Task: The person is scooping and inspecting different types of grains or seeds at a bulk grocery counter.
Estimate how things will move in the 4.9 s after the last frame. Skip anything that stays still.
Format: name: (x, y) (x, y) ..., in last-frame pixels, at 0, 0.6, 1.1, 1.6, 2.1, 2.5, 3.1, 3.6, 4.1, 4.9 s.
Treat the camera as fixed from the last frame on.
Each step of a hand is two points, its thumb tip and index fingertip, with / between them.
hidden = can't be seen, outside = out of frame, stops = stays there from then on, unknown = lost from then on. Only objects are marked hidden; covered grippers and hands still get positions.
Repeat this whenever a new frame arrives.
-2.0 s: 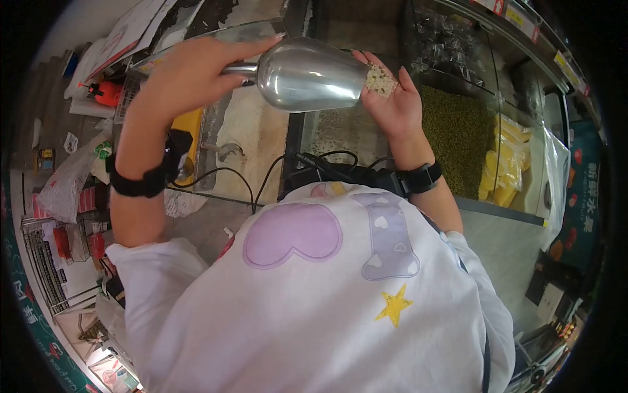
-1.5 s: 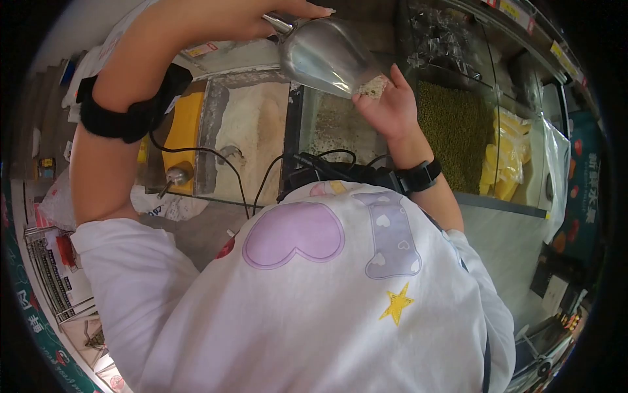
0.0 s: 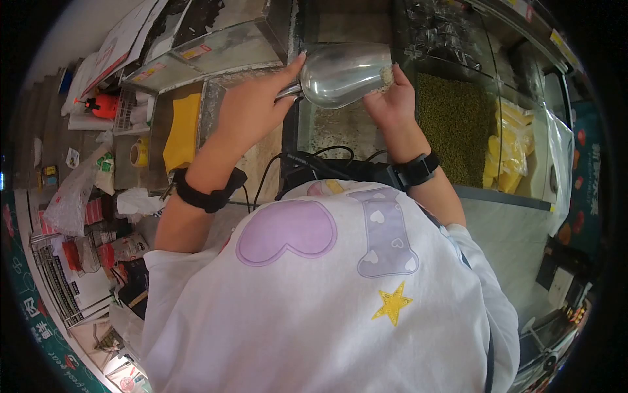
large metal scoop: (341, 76) (346, 85) (342, 85) (308, 93) (299, 81) (316, 90) (329, 93) (321, 97) (306, 93) (292, 88)
handful of mixed grains and green beans: (387, 78) (387, 80) (385, 90) (390, 85) (388, 80) (386, 76) (388, 77) (382, 82) (380, 90) (393, 85)
left hand: (289, 101)/(303, 60) (304, 118)/(306, 77) (303, 126)/(304, 91) (269, 118)/(277, 81) (253, 115)/(261, 76) (271, 130)/(270, 84) (285, 134)/(284, 86) (268, 133)/(274, 88) (260, 118)/(278, 81) (245, 131)/(244, 85)
right hand: (395, 65)/(372, 52) (402, 66)/(373, 56) (400, 71)/(379, 59) (399, 63)/(394, 61) (400, 61)/(385, 45) (404, 59)/(386, 36) (402, 59)/(383, 38) (396, 66)/(374, 49) (393, 79)/(378, 69) (406, 63)/(408, 65)

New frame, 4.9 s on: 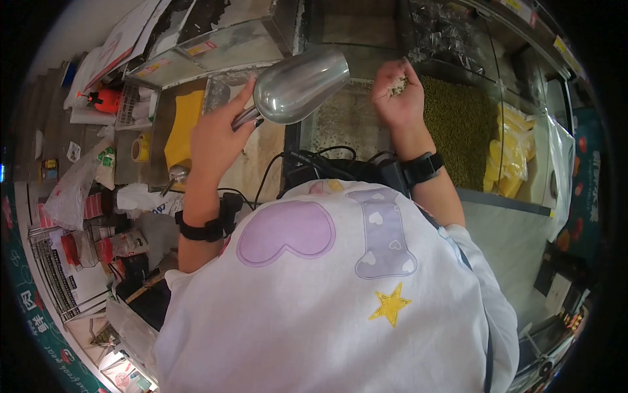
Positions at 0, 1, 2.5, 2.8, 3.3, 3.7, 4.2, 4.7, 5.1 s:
large metal scoop: (297, 86) (322, 97) (316, 81) (309, 80) (292, 80) (322, 98) (330, 96) (334, 92) (333, 83)
handful of mixed grains and green beans: (397, 86) (390, 82) (381, 94) (387, 91) (394, 87) (394, 87) (390, 88) (387, 89) (383, 91)
left hand: (249, 128)/(250, 82) (272, 133)/(273, 90) (275, 108)/(286, 68) (266, 110)/(281, 73) (257, 122)/(253, 81) (274, 134)/(273, 88) (286, 138)/(286, 90) (294, 135)/(289, 91) (295, 126)/(289, 83)
right hand: (411, 65)/(412, 67) (410, 59)/(388, 35) (388, 78)/(378, 71) (396, 67)/(383, 62) (414, 58)/(398, 38) (423, 60)/(394, 32) unknown

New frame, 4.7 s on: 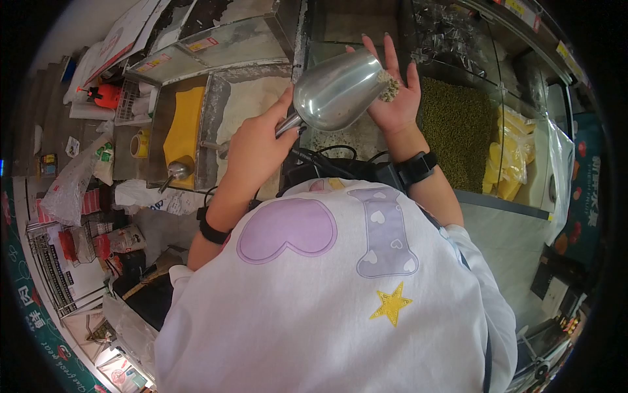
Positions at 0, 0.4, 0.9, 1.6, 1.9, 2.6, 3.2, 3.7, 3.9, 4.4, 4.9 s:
large metal scoop: (336, 90) (335, 81) (324, 54) (309, 60) (305, 76) (304, 82) (307, 86) (314, 87) (306, 84) (303, 84) (298, 82)
handful of mixed grains and green beans: (389, 89) (385, 91) (386, 93) (382, 97) (376, 93) (390, 91) stops
left hand: (294, 133)/(290, 89) (296, 124)/(291, 81) (278, 90)/(289, 48) (266, 96)/(273, 54) (264, 116)/(264, 74) (265, 125)/(261, 80) (272, 126)/(266, 85) (275, 125)/(270, 85) (270, 124)/(263, 83) (269, 125)/(261, 86) (265, 126)/(255, 88)
right hand: (415, 61)/(388, 35) (406, 60)/(382, 39) (407, 64)/(382, 45) (392, 73)/(373, 62) (386, 79)/(370, 69) (400, 63)/(399, 79) (393, 61)/(392, 73) (391, 63)/(384, 59) (391, 62)/(383, 52) (398, 63)/(381, 53) (392, 69)/(379, 62)

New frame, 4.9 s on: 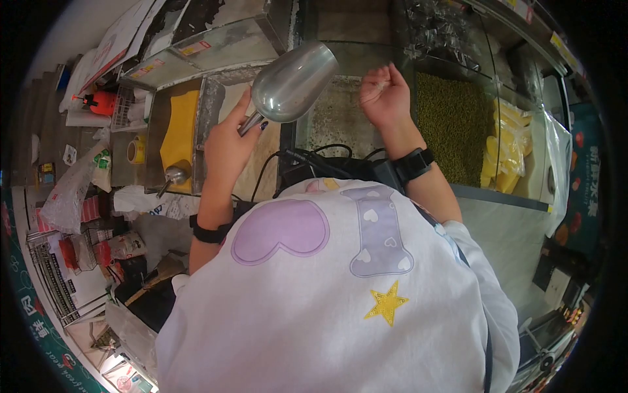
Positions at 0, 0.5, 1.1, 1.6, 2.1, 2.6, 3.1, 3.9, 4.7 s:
large metal scoop: (290, 83) (284, 80) (290, 82) (288, 80) (290, 81) (315, 100) (321, 95) (328, 92) (330, 84)
left hand: (259, 127)/(248, 89) (254, 127)/(241, 89) (258, 129)/(246, 89) (257, 128)/(243, 89) (259, 128)/(246, 89) (268, 139)/(266, 96) (278, 137)/(277, 89) (284, 132)/(285, 85) (287, 124)/(286, 77)
right hand: (385, 66)/(372, 59) (405, 59)/(380, 38) (373, 75)/(365, 67) (402, 63)/(404, 68) (413, 58)/(383, 33) (419, 62)/(386, 35) (415, 62)/(381, 36) (406, 61)/(374, 39) (385, 59)/(365, 41)

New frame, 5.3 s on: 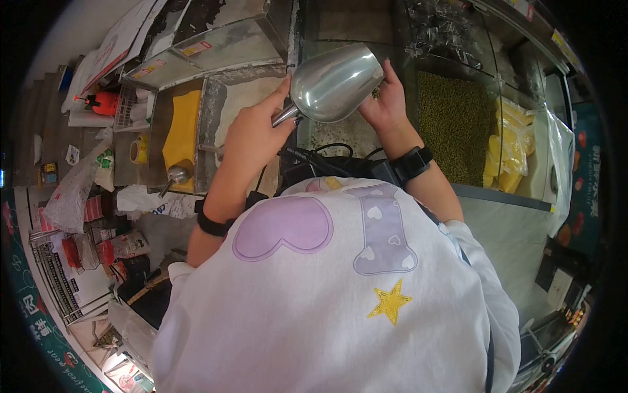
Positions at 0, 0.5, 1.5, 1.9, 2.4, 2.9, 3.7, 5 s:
large metal scoop: (332, 84) (305, 78) (305, 79) (307, 80) hidden hidden (302, 82) (301, 84)
handful of mixed grains and green beans: (376, 92) (387, 88) (389, 85) (377, 90) (390, 89) (390, 88) (387, 88) (381, 94)
left hand: (290, 123)/(287, 79) (262, 108)/(282, 78) (264, 124)/(254, 82) (266, 124)/(257, 81) unknown
right hand: (384, 60)/(360, 52) (401, 69)/(383, 54) (407, 57)/(386, 36) (381, 74)/(373, 66) (409, 57)/(411, 64) (414, 57)/(392, 36) (386, 72)/(388, 37) (379, 79)/(372, 67)

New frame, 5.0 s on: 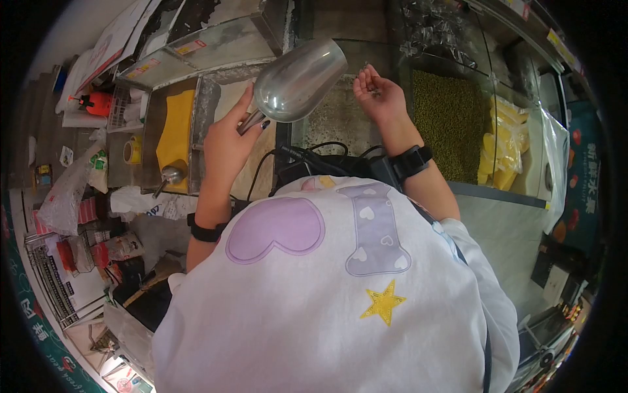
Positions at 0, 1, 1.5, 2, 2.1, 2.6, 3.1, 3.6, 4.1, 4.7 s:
large metal scoop: (296, 82) (297, 82) (299, 87) (318, 98) (319, 97) (320, 92) (323, 92) (325, 91) (325, 85) (307, 77)
handful of mixed grains and green beans: (376, 92) (381, 85) (368, 85) (371, 80) (370, 79) (367, 73) (366, 69) (363, 70) (352, 67) (295, 106)
left hand: (259, 126)/(249, 86) (260, 127)/(250, 87) (260, 130)/(251, 91) (277, 138)/(275, 95) (278, 137)/(276, 93) (286, 136)/(279, 93) (288, 137)/(281, 94) (291, 136)/(283, 94) (292, 134)/(282, 94) (278, 130)/(265, 94)
right hand: (374, 77)/(367, 65) (393, 55)/(377, 37) (380, 64)/(359, 58) (386, 59)/(364, 44) (386, 59)/(364, 44) (383, 58)/(362, 42) (382, 57)/(359, 43) (381, 57)/(357, 43) (384, 63)/(366, 51) (396, 61)/(393, 28)

